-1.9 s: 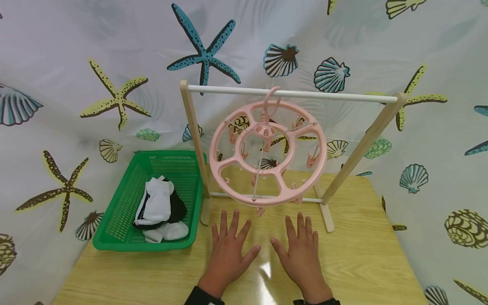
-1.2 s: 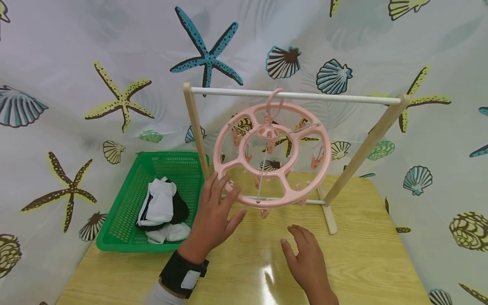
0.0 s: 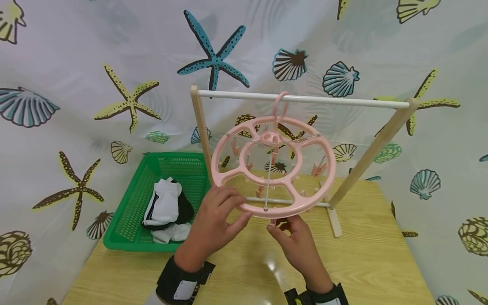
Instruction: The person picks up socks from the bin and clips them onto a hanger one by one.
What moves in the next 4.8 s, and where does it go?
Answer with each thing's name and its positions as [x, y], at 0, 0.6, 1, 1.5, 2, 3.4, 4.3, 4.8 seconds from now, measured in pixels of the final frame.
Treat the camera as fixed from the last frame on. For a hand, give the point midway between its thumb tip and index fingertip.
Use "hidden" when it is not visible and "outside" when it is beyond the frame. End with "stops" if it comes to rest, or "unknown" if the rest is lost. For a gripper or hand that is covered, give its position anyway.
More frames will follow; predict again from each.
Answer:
white sock: [165, 202] [169, 204] [169, 202] [169, 199] [193, 215] [262, 247] [248, 247] [248, 247]
left hand: [249, 205] [174, 178] [164, 185] [170, 181] [203, 197] [264, 233] [261, 211] [254, 210]
right hand: [270, 215] [272, 218] [276, 220] [275, 219] [276, 218] [271, 225] [266, 224] [279, 223]

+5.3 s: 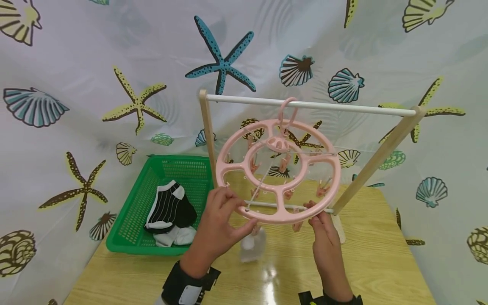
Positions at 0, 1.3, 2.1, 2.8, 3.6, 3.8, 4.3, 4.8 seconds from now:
black sock with white stripes: [164, 208] [164, 208] [170, 202] [178, 179] [262, 241] [269, 241] [268, 245] [259, 235]
left hand: [252, 212] [228, 191] [169, 194] [183, 169] [266, 236] [274, 233] [265, 224] [264, 207]
right hand: [310, 203] [286, 217] [286, 219] [286, 219] [286, 219] [286, 220] [282, 222] [280, 223]

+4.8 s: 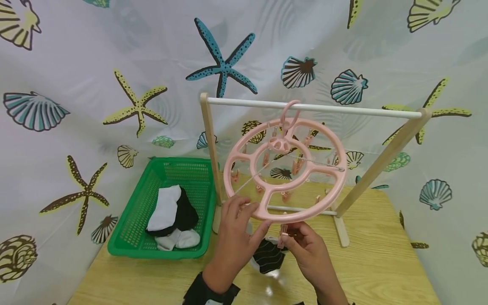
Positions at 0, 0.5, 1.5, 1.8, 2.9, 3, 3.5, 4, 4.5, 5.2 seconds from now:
white sock: [165, 208] [165, 208] [165, 208] [165, 208] [174, 199] [173, 200] [171, 202] [174, 202] [173, 202] [187, 199]
left hand: [266, 211] [264, 213] [253, 211] [250, 207] [181, 193] [179, 194] [171, 198] [173, 193] [173, 187] [189, 183]
right hand: [282, 227] [281, 226] [309, 202] [303, 214] [305, 217] [305, 217] [304, 218] stops

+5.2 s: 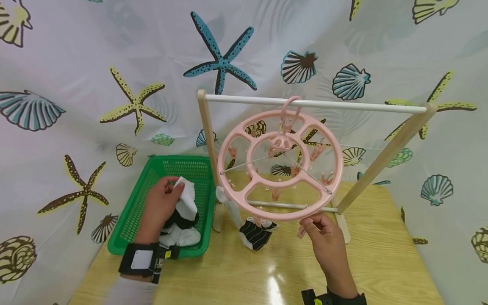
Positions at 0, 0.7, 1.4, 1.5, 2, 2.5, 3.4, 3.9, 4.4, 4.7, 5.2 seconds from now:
white sock: [186, 199] [268, 256] [285, 253] [286, 255] [262, 244] stops
left hand: [188, 182] [269, 243] [284, 234] [284, 234] [272, 228] [272, 215] [264, 215] [250, 208] [245, 200] [245, 199] [195, 175]
right hand: [301, 217] [297, 219] [296, 224] [295, 224] [291, 223] [286, 226] [341, 200] [312, 200] [311, 212] stops

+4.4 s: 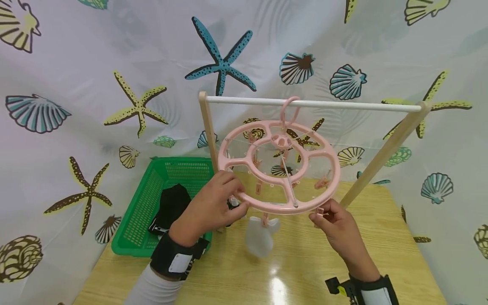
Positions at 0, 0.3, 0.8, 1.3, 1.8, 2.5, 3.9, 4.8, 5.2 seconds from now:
black sock: [175, 203] [175, 203] [175, 203] [182, 206] [182, 207] [218, 205] [294, 250] [295, 253] [291, 254]
left hand: [246, 198] [246, 196] [197, 175] [173, 189] [179, 186] [215, 194] [291, 241] [294, 234] [291, 232]
right hand: [311, 209] [313, 208] [311, 208] [311, 209] [309, 210] [308, 210] [302, 219] stops

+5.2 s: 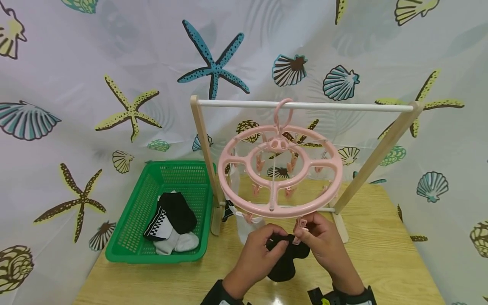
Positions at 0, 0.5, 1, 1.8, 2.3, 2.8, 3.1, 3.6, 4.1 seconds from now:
black sock: [285, 258] [257, 233] stops
left hand: [287, 234] [276, 229] [279, 205] [266, 205] [255, 204] [248, 198] [216, 179] [174, 192] [172, 199]
right hand: [297, 223] [294, 223] [286, 219] [329, 195] [308, 209] [302, 218] stops

